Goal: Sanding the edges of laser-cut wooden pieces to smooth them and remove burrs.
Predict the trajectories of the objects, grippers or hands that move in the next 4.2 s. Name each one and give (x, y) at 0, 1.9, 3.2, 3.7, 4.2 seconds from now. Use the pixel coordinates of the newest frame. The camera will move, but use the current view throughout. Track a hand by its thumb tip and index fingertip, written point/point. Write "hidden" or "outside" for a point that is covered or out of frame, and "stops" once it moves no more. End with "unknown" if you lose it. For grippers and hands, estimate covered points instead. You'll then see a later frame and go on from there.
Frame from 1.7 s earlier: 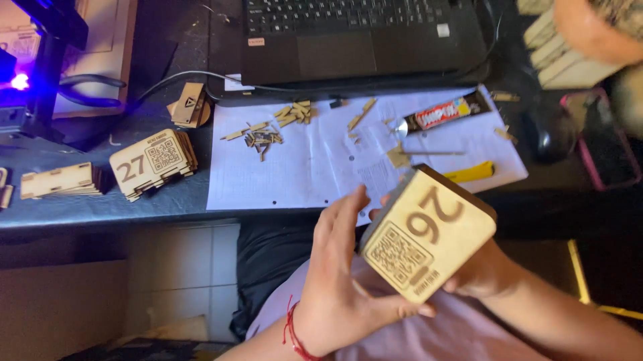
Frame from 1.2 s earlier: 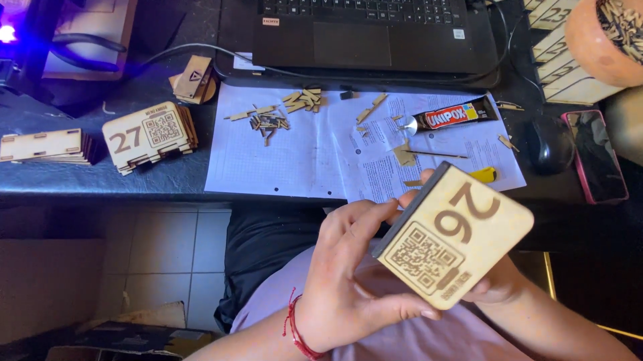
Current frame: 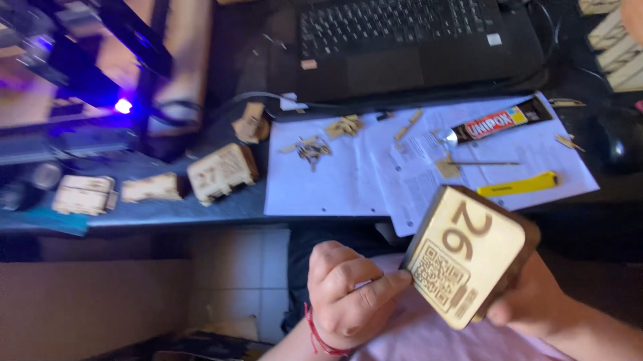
wooden napkin holder engraved 26: (468, 257) (386, 248) (356, 171) stops
left hand: (394, 282)/(405, 272) (423, 266)/(376, 237) unknown
right hand: (496, 316)/(442, 230) (425, 310)/(387, 226) outside outside outside

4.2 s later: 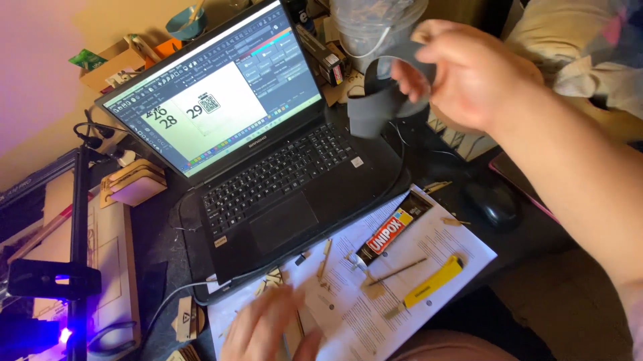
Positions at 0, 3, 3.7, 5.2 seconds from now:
wooden napkin holder engraved 26: (291, 331) (291, 331) (291, 331) outside
long dark sandpaper strip: (385, 95) (349, 90) hidden hidden
left hand: (316, 326)/(299, 292) outside outside outside
right hand: (420, 61)/(424, 49) (360, 72)/(366, 73) outside outside

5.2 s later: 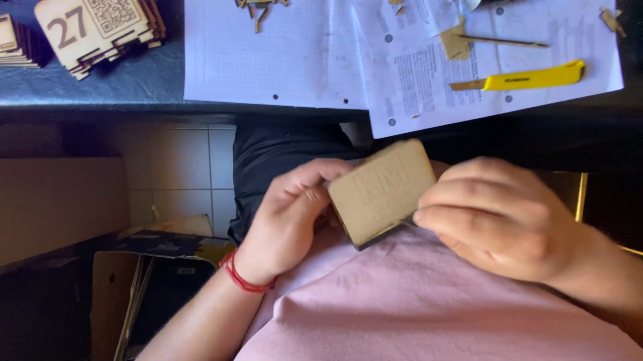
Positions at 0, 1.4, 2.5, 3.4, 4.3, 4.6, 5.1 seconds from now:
wooden napkin holder engraved 26: (383, 194) (384, 177) (399, 166) (401, 172) (406, 172) (400, 168) (400, 165)
small dark sandpaper piece: (410, 220) (414, 208) (420, 188) (409, 191) (424, 189) (427, 181) (428, 179)
small pointed wood scrap: (612, 22) (612, 22) hidden (404, 198) (418, 205) (534, 170) (552, 113)
left hand: (332, 184)/(354, 180) (397, 230)/(401, 221) (386, 223)/(392, 219) (382, 225)/(397, 209) (380, 222)/(390, 212) (378, 217)/(385, 209) (378, 215)/(390, 206)
right hand: (427, 224)/(422, 213) (434, 226)/(422, 217) (482, 211)/(448, 207) (422, 186)/(414, 190) (432, 198)/(431, 200) (543, 177)/(567, 164) (418, 234)/(429, 193)

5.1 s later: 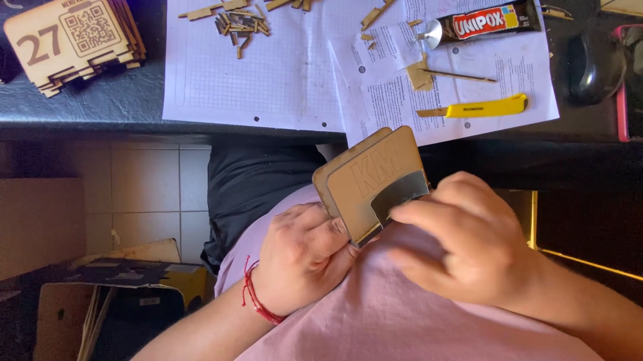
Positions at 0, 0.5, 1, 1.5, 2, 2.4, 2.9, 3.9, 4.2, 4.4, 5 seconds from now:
wooden napkin holder engraved 26: (373, 185) (368, 186) (366, 187) (364, 186) (365, 191) (373, 194) (373, 196) (378, 199) (376, 199) (376, 196) (378, 201)
small dark sandpaper piece: (399, 197) (391, 201) (387, 202) (377, 214) (380, 212) (378, 227) (387, 229) (376, 244) (386, 234) (372, 242) (403, 226)
small pointed wood scrap: (499, 135) (507, 100) (513, 76) (496, 71) stops
left hand: (354, 232)/(365, 223) (364, 239)/(369, 224) (358, 236)/(362, 223) (359, 234)/(363, 219) (347, 235)/(360, 225) (351, 236)/(347, 238) (353, 239)/(352, 236) (358, 241)/(356, 237) (359, 241)/(361, 228) (356, 239)/(356, 236) (354, 241)/(365, 228)
right hand: (391, 249)/(400, 210) (395, 229)/(389, 211) (517, 87)/(500, 76) (364, 231)/(375, 197) (384, 214)/(373, 183) (382, 217)/(386, 211) (396, 212)/(397, 219) (389, 229)/(379, 233) (407, 222)/(390, 223) (392, 237)/(380, 231) (412, 216)/(409, 216)

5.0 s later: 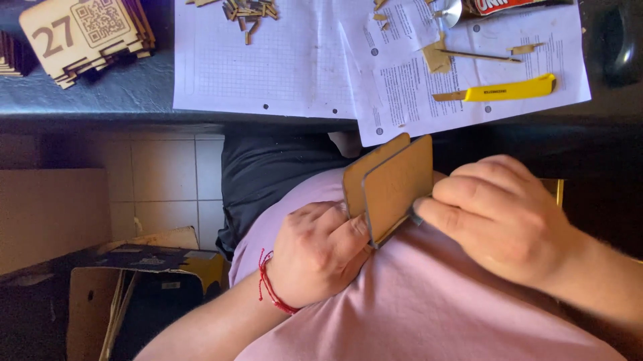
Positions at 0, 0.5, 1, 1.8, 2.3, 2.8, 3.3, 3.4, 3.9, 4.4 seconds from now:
small dark sandpaper piece: (416, 215) (423, 202) (430, 196) (434, 198) (442, 197) (434, 204) (410, 225) (405, 229) hidden hidden
right hand: (426, 204)/(422, 204) (439, 186)/(427, 193) (441, 175)/(432, 186) (451, 189)/(437, 180) (451, 188)/(446, 185) (457, 198)/(440, 198) (425, 215)/(415, 214) (426, 229)/(411, 222) (447, 197)/(436, 193) (435, 227)/(421, 217)

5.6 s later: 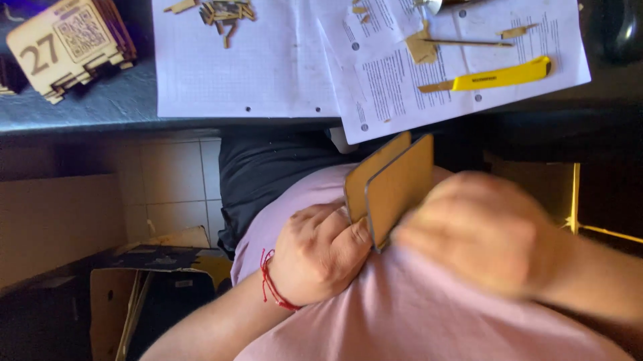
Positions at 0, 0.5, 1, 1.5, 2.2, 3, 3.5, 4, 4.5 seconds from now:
small dark sandpaper piece: hidden hidden hidden hidden hidden (495, 192) (507, 173) (495, 195) (500, 194)
left hand: (363, 232)/(377, 213) (363, 229)/(377, 209) (362, 223)/(358, 231) (360, 221)/(356, 234) (367, 229)/(374, 220) (358, 234)/(367, 231) (357, 239)/(358, 236) (357, 233)/(358, 224) (357, 237)/(371, 223)
right hand: (418, 245)/(401, 232) (414, 212)/(418, 204) (407, 216)/(385, 216) (384, 238)/(375, 227) (423, 211)/(410, 213) (507, 193)/(526, 161) (531, 179)/(521, 151) (490, 212)/(487, 196) (551, 203)/(530, 196)

